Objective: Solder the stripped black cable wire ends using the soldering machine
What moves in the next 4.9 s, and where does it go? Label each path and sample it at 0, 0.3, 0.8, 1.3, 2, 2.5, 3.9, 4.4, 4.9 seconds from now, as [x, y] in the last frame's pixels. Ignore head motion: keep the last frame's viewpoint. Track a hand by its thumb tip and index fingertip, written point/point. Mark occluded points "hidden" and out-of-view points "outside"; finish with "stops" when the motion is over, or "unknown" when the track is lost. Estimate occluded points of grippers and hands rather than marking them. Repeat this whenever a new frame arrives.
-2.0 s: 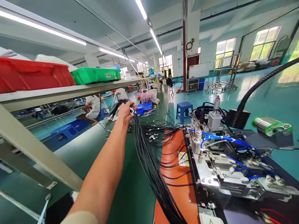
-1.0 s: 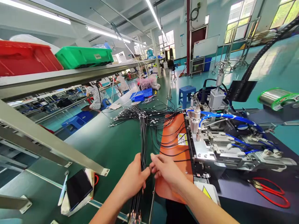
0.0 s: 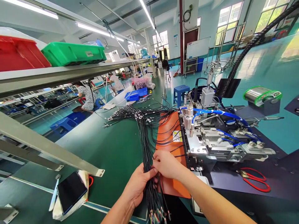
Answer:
black cable with stripped ends: hidden [157, 141] [162, 147] stops
left hand: [160, 167]/[157, 166] [157, 168]/[152, 166] [162, 173]/[161, 165] [205, 177]/[206, 179] [201, 174]/[203, 177] [202, 173]/[201, 177] [201, 179]/[201, 182] stops
right hand: [155, 165]/[156, 163] [161, 153]/[159, 154] [196, 181]/[188, 175] [214, 180]/[215, 173] [213, 181]/[210, 170] [212, 180]/[208, 173] [212, 175]/[213, 182] [214, 170]/[220, 184] [215, 177]/[206, 177]

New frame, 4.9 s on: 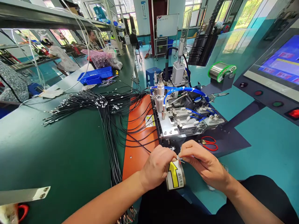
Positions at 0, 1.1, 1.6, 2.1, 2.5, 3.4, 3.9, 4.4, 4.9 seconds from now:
black cable with stripped ends: [132, 138] [133, 140] [132, 140] [132, 139] [132, 140] [131, 142] stops
left hand: [175, 161]/[176, 164] [174, 158]/[176, 158] [174, 158]/[176, 159] [174, 158]/[176, 159] [174, 158]/[176, 158] [165, 152]/[171, 150] [165, 152]/[171, 149] [167, 153]/[170, 151] [167, 153]/[170, 152]
right hand: [186, 158]/[179, 159] [188, 142]/[184, 149] [183, 146]/[182, 158] [181, 147]/[185, 159] [181, 148]/[183, 157] [176, 143]/[177, 150] [176, 143]/[177, 150] [176, 144]/[176, 150] [176, 148]/[176, 154]

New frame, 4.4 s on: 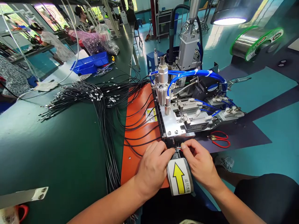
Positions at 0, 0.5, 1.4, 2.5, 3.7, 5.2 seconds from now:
left hand: [171, 156]/[175, 153] [170, 156]/[174, 154] [169, 156]/[174, 154] [165, 155]/[168, 154] [109, 134]/[107, 141] unknown
right hand: [182, 145]/[182, 151] [182, 150]/[181, 156] [184, 148]/[179, 145] [182, 144]/[181, 150] [109, 183]/[108, 179] [115, 176]/[111, 168]

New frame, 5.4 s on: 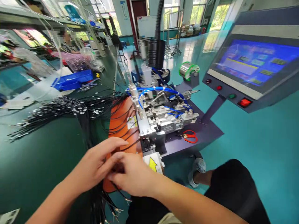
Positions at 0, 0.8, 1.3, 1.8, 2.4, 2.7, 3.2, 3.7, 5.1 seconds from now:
black cable with stripped ends: [107, 176] [113, 139] stops
left hand: [120, 156]/[126, 148] [151, 153]/[151, 156] [148, 150]/[150, 152] [148, 149]/[150, 152] [149, 150]/[151, 153] [150, 151]/[151, 153] [149, 151]/[151, 153] [149, 150]/[150, 151] [150, 151]/[151, 154]
right hand: [111, 176]/[109, 178] [163, 153]/[164, 146] [160, 151]/[160, 145] [157, 150]/[155, 149] [160, 142]/[158, 141] [158, 143]/[155, 142] [159, 143]/[157, 146] [159, 144]/[157, 144] [153, 146]/[150, 145]

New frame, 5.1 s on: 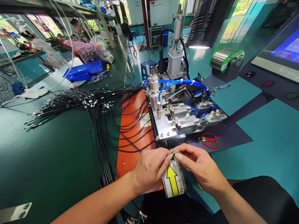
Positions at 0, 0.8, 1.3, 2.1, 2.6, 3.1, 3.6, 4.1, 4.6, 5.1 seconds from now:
left hand: [171, 159]/[171, 162] [169, 157]/[169, 159] [167, 154]/[168, 156] [168, 154]/[166, 160] [168, 154]/[168, 158] [169, 156]/[169, 159] [171, 157]/[170, 162] [171, 158]/[169, 164] stops
right hand: [176, 154]/[171, 151] [175, 152]/[170, 150] [172, 149]/[170, 150] [177, 155]/[171, 151] [175, 153]/[171, 151] [177, 154]/[173, 154] [176, 153]/[175, 150] [177, 151]/[176, 155] [176, 153]/[176, 160] [177, 153]/[177, 161]

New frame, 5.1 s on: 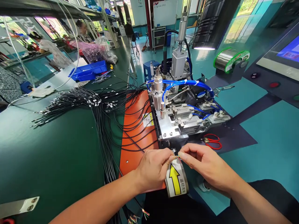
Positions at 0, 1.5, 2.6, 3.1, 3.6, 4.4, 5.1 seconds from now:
left hand: [172, 159]/[171, 165] [163, 155]/[171, 152] [162, 156]/[170, 152] [162, 155]/[170, 152] [163, 156]/[170, 153] stops
right hand: [180, 153]/[180, 161] [179, 146]/[178, 153] [178, 146]/[178, 153] [178, 147]/[178, 154] [178, 147]/[177, 153] [179, 150]/[179, 156] [177, 149]/[175, 151]

